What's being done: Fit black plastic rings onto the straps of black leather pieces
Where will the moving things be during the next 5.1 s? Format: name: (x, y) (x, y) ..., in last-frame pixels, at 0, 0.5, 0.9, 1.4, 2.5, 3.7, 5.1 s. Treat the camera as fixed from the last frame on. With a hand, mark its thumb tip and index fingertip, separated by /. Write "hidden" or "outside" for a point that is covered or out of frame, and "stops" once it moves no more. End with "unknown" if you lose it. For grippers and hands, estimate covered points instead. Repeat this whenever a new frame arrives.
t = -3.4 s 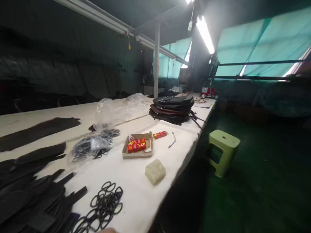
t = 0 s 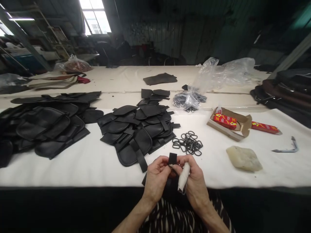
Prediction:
awl with white wrapped handle: (184, 177) (179, 183) (184, 182) (178, 215) (181, 197) (180, 208) (303, 175)
black leather piece with strap: (170, 184) (163, 188) (163, 172) (164, 174) (167, 178) (166, 179) hidden
left hand: (175, 166)/(175, 164) (170, 171)/(171, 168) (164, 168)/(174, 183) (170, 174)/(173, 179) (171, 181)/(177, 184) (169, 178)/(174, 183) unknown
right hand: (175, 165)/(181, 168) (175, 170)/(178, 175) (179, 168)/(180, 173) (175, 192)/(168, 199) (174, 183)/(177, 189) (175, 191)/(175, 196) (275, 157)/(277, 171)

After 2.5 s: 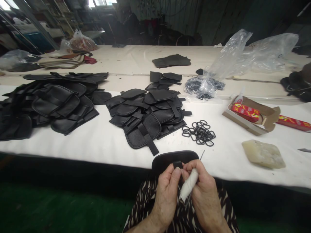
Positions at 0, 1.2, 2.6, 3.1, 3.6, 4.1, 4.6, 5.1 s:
awl with white wrapped handle: (190, 183) (188, 193) outside (307, 159) outside (239, 172) (227, 168) (225, 167)
black leather piece with strap: (175, 163) (175, 164) hidden hidden hidden (183, 155) stops
right hand: (183, 169)/(185, 175) (183, 176)/(183, 181) outside/(310, 171) (286, 147)/(288, 158) (305, 160)/(302, 176) (215, 155)/(213, 168) (207, 154)/(206, 166) (202, 154)/(203, 165)

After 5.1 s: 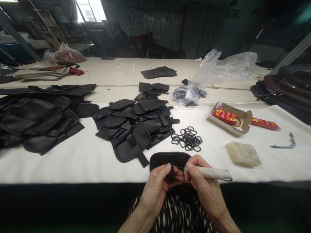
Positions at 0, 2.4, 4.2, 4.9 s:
awl with white wrapped handle: (209, 173) hidden (240, 196) (174, 148)
black leather piece with strap: (170, 165) (38, 95) hidden hidden
black leather piece with strap: (132, 142) (132, 142) (133, 142) (155, 179)
left hand: (171, 163)/(180, 172) (53, 99)/(67, 96) (130, 158)/(140, 164) (161, 154)/(160, 159)

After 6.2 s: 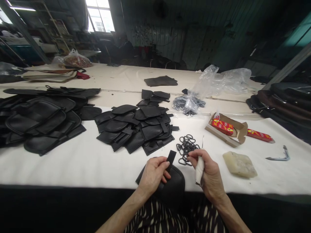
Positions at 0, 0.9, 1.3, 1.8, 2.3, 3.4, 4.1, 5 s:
awl with white wrapped handle: (200, 168) (193, 160) (188, 163) (181, 175) (191, 172) (177, 203) stops
black leather piece with strap: (168, 183) (166, 185) (165, 186) (162, 183) (169, 179) (161, 179) (162, 183) (161, 183)
black plastic D-ring: (187, 157) (176, 165) (171, 167) (167, 164) hidden hidden hidden hidden
left hand: (168, 162)/(170, 167) (170, 170)/(176, 172) (169, 168)/(173, 173) (169, 165)/(174, 167) (162, 172)/(164, 179) (163, 179)/(171, 183) (160, 186)/(163, 185) (167, 186)/(170, 193)
right hand: (190, 158)/(189, 156) (178, 163)/(183, 160) (173, 163)/(180, 161) (171, 168)/(176, 165) (178, 163)/(183, 161) (170, 188)/(172, 192) stops

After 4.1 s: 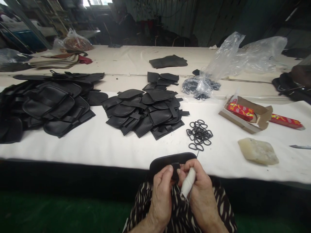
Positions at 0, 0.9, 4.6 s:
awl with white wrapped handle: (188, 183) (187, 182) (305, 188)
black leather piece with strap: (173, 166) (172, 166) (183, 162)
left hand: (170, 168)/(173, 167) (177, 169)/(180, 175) (180, 159)/(185, 162)
right hand: (180, 168)/(185, 174) (180, 169)/(185, 175) (281, 169)/(276, 178)

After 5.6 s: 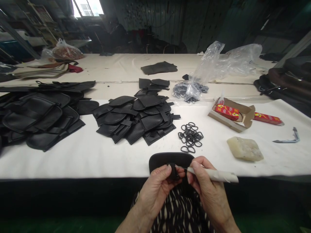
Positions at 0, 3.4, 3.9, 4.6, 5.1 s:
awl with white wrapped handle: (213, 174) hidden hidden (221, 180) (196, 159)
black leather piece with strap: (154, 121) (154, 112) (155, 118) (154, 121) (175, 179)
left hand: (172, 167)/(179, 169) (159, 128)/(160, 120) (158, 136)/(159, 135) (158, 129)/(160, 132) (171, 155)/(166, 163)

